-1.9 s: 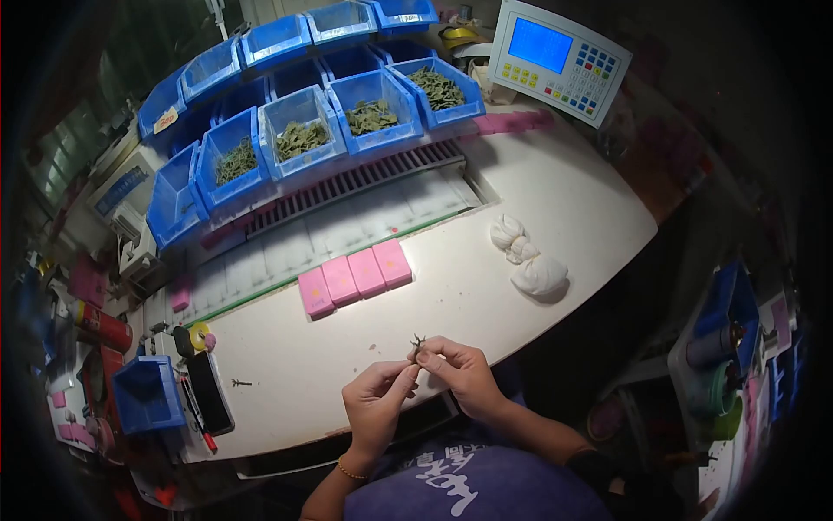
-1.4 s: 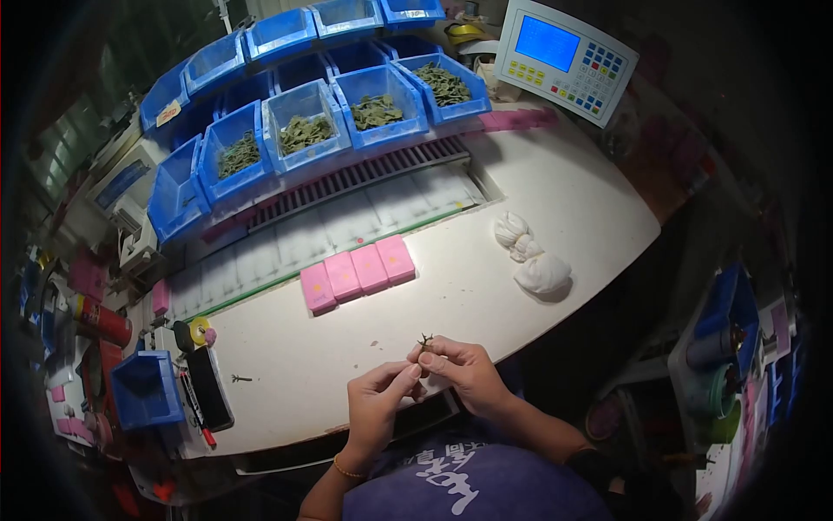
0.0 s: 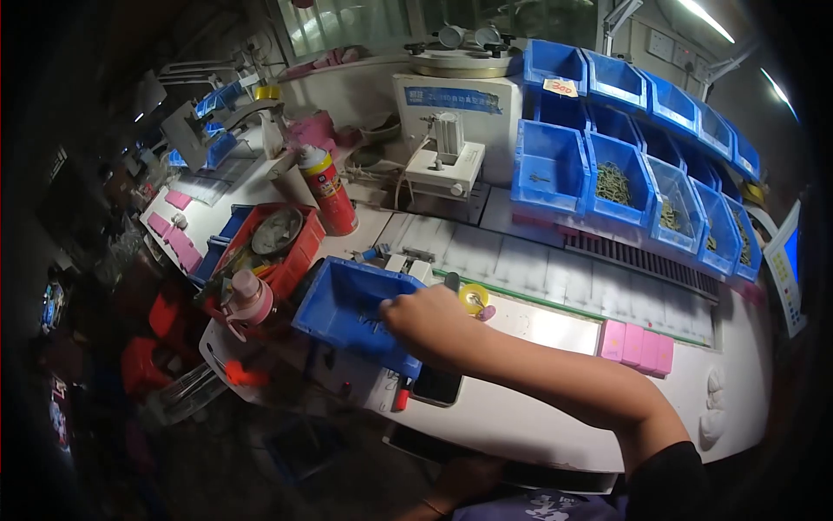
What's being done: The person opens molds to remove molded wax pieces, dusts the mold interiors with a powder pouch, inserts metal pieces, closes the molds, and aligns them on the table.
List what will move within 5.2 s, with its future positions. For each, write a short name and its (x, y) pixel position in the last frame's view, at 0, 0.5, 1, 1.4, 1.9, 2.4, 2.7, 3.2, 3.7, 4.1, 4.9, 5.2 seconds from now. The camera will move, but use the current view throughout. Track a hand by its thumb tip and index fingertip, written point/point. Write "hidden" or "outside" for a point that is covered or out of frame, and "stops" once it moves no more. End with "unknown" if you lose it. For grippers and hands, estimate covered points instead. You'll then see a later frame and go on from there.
pink rubber mold: (664, 356) (664, 356) (664, 356) (664, 356) (664, 356) (664, 356) (664, 356) (664, 356) (664, 356) (664, 356) (610, 435) (611, 443)
right hand: (398, 325)/(399, 320) (398, 313)/(399, 313) (440, 348)/(479, 350) (617, 424)/(605, 436) unknown

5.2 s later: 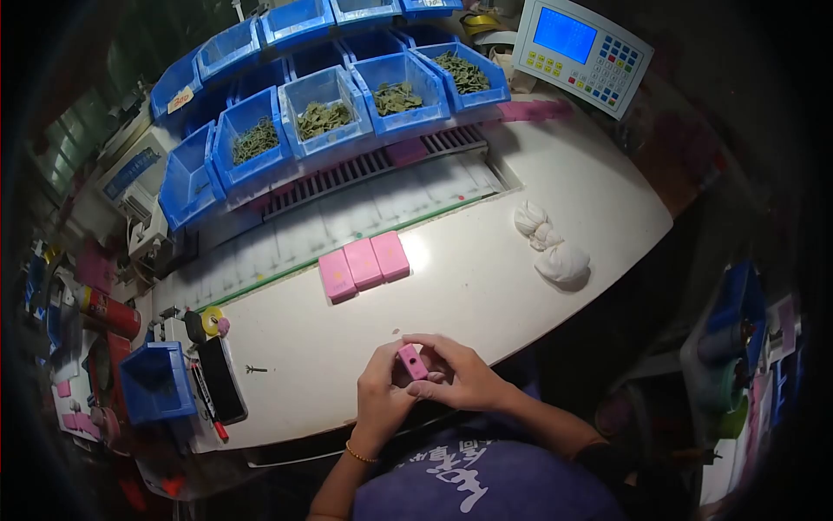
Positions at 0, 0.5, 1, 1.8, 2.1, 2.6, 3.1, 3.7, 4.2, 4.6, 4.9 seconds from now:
white powder pouch: (553, 247) (553, 247) (553, 247) (553, 247) (553, 247) (553, 247) (553, 247) (553, 247) (553, 247) (540, 232) (427, 331)
pink rubber mold: (414, 363) (413, 367) (419, 365) (415, 365) (414, 364) (416, 351) (422, 348) (429, 356) (375, 363) (375, 352) (392, 349)
round-headed green wax piece: hidden hidden hidden hidden hidden (391, 357) (406, 333) (424, 304) stops
left hand: (425, 373)/(408, 345) (421, 381)/(414, 342) (429, 379)/(411, 352) (431, 381)/(413, 345) (435, 380)/(410, 344) (390, 359)/(373, 333) (428, 352)/(423, 325) (427, 366)/(427, 330) (332, 353)/(369, 320) (333, 315)/(385, 322) (353, 313)/(406, 323)
right hand: (413, 387)/(408, 343) (415, 378)/(411, 347) (411, 384)/(405, 342) (433, 353)/(414, 324) (435, 352)/(412, 325) (454, 345)/(443, 314) (439, 366)/(435, 342) (433, 324)/(443, 285) (408, 384)/(404, 354) (541, 251)/(528, 217) (456, 346)/(420, 335)

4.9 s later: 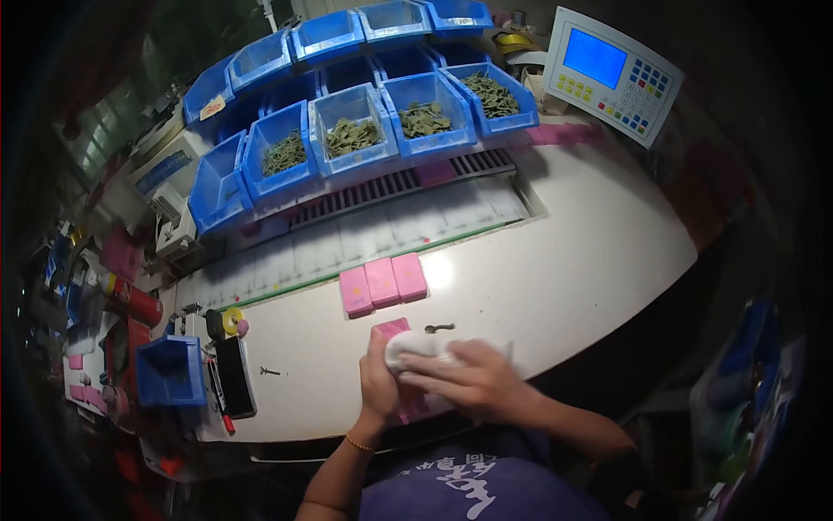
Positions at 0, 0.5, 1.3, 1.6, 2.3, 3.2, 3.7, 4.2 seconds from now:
white powder pouch: (436, 354) (419, 381) (519, 314) stops
pink rubber mold: (400, 369) (387, 377) (432, 374) (453, 392) (360, 367) (213, 265) stops
pink rubber mold: hidden hidden hidden hidden hidden hidden (316, 214) (401, 183)
left hand: (365, 331)/(416, 344) (361, 339)/(404, 347) (416, 378)/(417, 366) (413, 387)/(403, 378) (359, 378)/(342, 361) (251, 240)/(243, 237) (316, 217)/(310, 212) (379, 230)/(374, 206)
right hand: (461, 372)/(425, 360) (447, 403)/(412, 382) (431, 382)/(424, 357) (437, 389)/(430, 365) (651, 100)/(672, 109) (590, 311)/(606, 285) stops

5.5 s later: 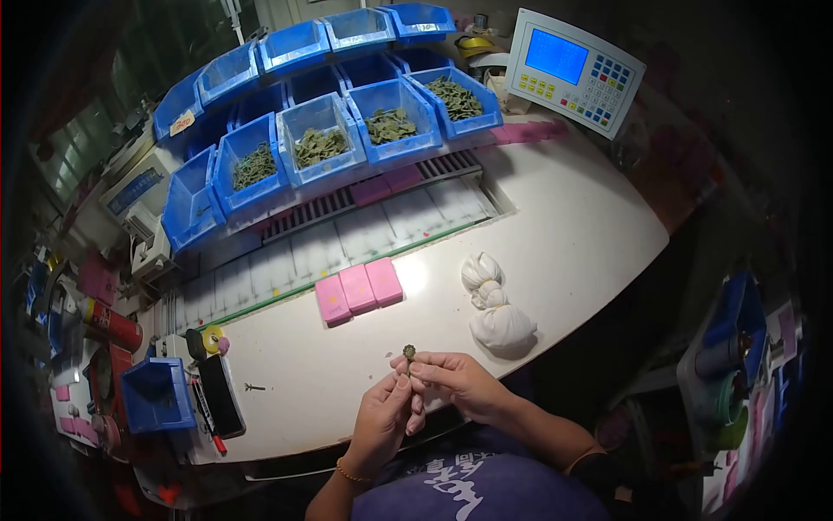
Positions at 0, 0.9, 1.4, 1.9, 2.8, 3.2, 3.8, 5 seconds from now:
pink rubber mold: (384, 281) (384, 281) (384, 281) (384, 281) (391, 380) (402, 374) (387, 390) (402, 375)
round-headed green wax piece: (409, 358) (418, 364) (456, 322) hidden hidden hidden hidden hidden
left hand: (400, 376)/(419, 390) (405, 383)/(417, 392) (409, 423)/(411, 422) (394, 451)/(394, 448) (400, 393)/(388, 365) (413, 396)/(386, 370) (382, 396)/(360, 379) (407, 385)/(394, 400)
right hand: (417, 367)/(394, 368) (424, 377)/(418, 370) (467, 327)/(464, 318) (448, 120)/(454, 108) (398, 390)/(386, 361) (428, 351)/(401, 351) (384, 377)/(375, 366) (423, 384)/(420, 374)

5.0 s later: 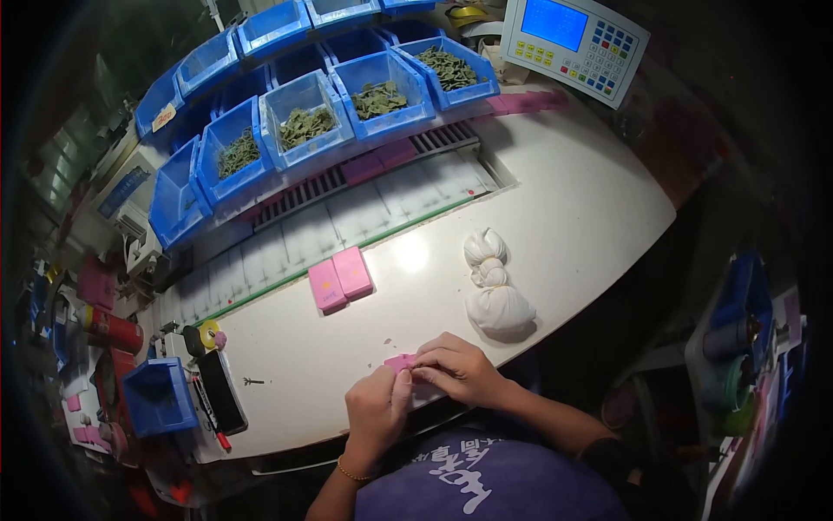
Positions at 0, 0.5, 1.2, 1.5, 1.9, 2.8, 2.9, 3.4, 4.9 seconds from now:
white powder pouch: (496, 288) (496, 288) (483, 285) (419, 362) (439, 365) (488, 261) stops
pink rubber mold: (401, 365) (393, 383) (370, 390) (385, 389) (372, 374) (294, 376) (293, 377) (198, 278) (198, 278)
round-headed green wax piece: hidden (397, 314) (397, 314) (397, 314) (397, 314) (397, 314) (399, 316) (421, 306) (443, 260)
left hand: (406, 375)/(393, 391) (379, 375)/(373, 378) (322, 351)/(390, 362) (342, 347)/(393, 349) (340, 350)/(376, 345) (319, 383)/(296, 362) (303, 370)/(281, 348) (256, 288)/(245, 278) (398, 425)/(397, 424)
right hand: (423, 373)/(419, 362) (407, 383)/(406, 351) (481, 295)/(474, 252) (431, 397)/(392, 395) (463, 392)/(417, 374) (408, 327)/(390, 313) (411, 323)/(397, 311) (426, 318)/(417, 313) (438, 262)/(428, 264)

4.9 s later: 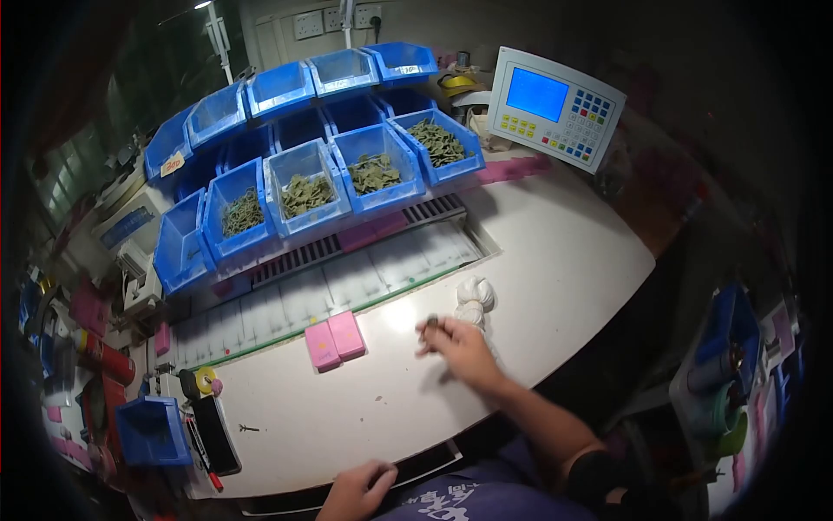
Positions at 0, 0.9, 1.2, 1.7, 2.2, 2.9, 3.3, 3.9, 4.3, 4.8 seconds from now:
white powder pouch: (474, 313) (474, 313) (474, 313) (474, 313) (474, 313) (474, 313) (474, 313) (474, 313) (470, 357) (464, 361)
pink rubber mold: (346, 336) (346, 336) (346, 336) (346, 336) (346, 336) hidden hidden hidden (347, 404) (348, 421)
pink rubber mold: (321, 346) (321, 346) (321, 346) (321, 346) (321, 346) (321, 346) (321, 346) (320, 357) (318, 406) (326, 421)
round-headed green wax piece: (431, 326) (455, 122) hidden hidden hidden hidden hidden hidden hidden hidden
pink rubber mold: hidden hidden hidden hidden hidden (458, 177) (509, 207) (481, 294) (368, 329) (264, 372)
pink rubber mold: hidden hidden hidden hidden hidden (472, 176) (518, 203) (503, 289) (395, 324) (287, 368)
pink rubber mold: hidden hidden hidden hidden hidden (487, 178) (527, 199) (523, 281) (422, 317) (311, 360)
pink rubber mold: hidden hidden hidden hidden hidden (500, 180) (535, 195) (541, 274) (447, 309) (335, 350)
pink rubber mold: hidden hidden hidden hidden hidden hidden (543, 190) (556, 268) (470, 301) (362, 341)
pink rubber mold: hidden hidden hidden hidden hidden hidden hidden (569, 261) (489, 290) (384, 326)
pink rubber mold: hidden hidden hidden hidden hidden hidden hidden (578, 254) (505, 281) (407, 314)
pink rubber mold: hidden hidden hidden hidden hidden hidden hidden hidden (519, 267) (428, 302)
left hand: (390, 471)/(389, 471) (322, 446)/(326, 451) (236, 315)/(229, 313) (225, 277)/(217, 265) (303, 273)/(288, 258) (481, 188)/(468, 166) (531, 212)/(512, 197) (393, 316)/(366, 289) (373, 409)/(341, 383) (369, 445)/(338, 407)
right hand: (426, 328)/(416, 329) (449, 135)/(448, 133) (445, 195)/(438, 184) (462, 343)/(454, 335) (532, 276)/(538, 262) (535, 161)/(544, 148) (546, 167)/(551, 155) (569, 248)/(571, 239) (492, 296)/(496, 263) (433, 380)/(416, 362)

